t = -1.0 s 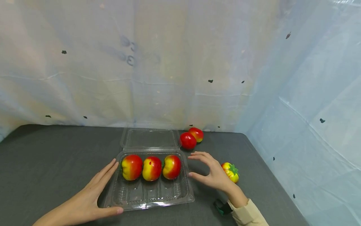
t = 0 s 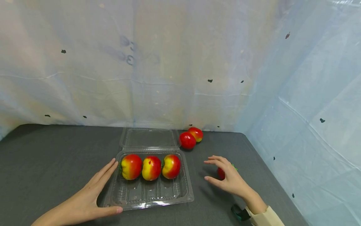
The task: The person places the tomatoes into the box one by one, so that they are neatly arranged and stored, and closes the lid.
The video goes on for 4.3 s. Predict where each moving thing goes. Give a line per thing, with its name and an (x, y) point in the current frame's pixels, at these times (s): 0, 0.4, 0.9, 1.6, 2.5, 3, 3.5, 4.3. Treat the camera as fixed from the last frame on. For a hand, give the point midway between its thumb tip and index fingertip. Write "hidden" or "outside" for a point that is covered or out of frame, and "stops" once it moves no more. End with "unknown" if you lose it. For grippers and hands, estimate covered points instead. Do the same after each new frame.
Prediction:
red-yellow tomato with green stem: (225, 173) (225, 173) (225, 173) (228, 173) (226, 174) (220, 172) (214, 170) (206, 165)
right hand: (203, 171) (209, 171) (216, 171) (221, 170) (220, 172) (214, 171) (210, 169) (203, 166)

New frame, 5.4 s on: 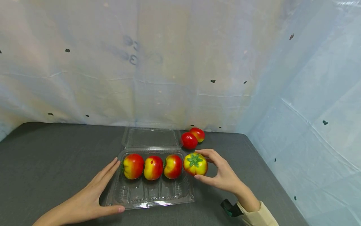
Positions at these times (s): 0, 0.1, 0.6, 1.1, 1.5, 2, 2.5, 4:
red-yellow tomato with green stem: (196, 164) (194, 165) (188, 171) (184, 176) (182, 180) (179, 183) (177, 186) (176, 186)
right hand: (193, 165) (192, 165) (186, 173) (181, 179) (178, 182) (175, 184) (172, 187) (177, 163)

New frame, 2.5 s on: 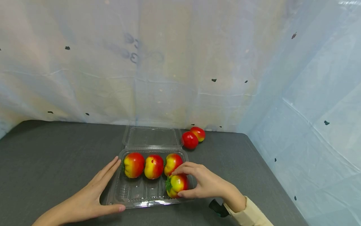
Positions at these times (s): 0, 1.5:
right hand: (173, 186) (178, 162)

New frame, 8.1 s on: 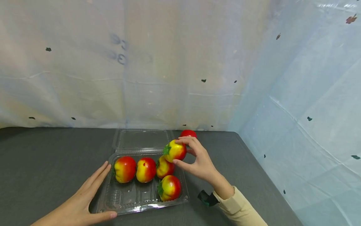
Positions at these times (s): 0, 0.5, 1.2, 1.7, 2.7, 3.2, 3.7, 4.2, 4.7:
red-yellow tomato with green stem: (175, 151) (169, 158) (161, 169) (157, 174) (152, 184) (150, 190) stops
right hand: (172, 153) (166, 159) (157, 171) (154, 176) (147, 186) (144, 193) (144, 193) (157, 174) (169, 155)

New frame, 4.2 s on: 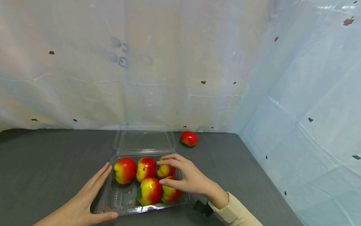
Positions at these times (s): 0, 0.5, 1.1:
right hand: (157, 175) (170, 156) (178, 147)

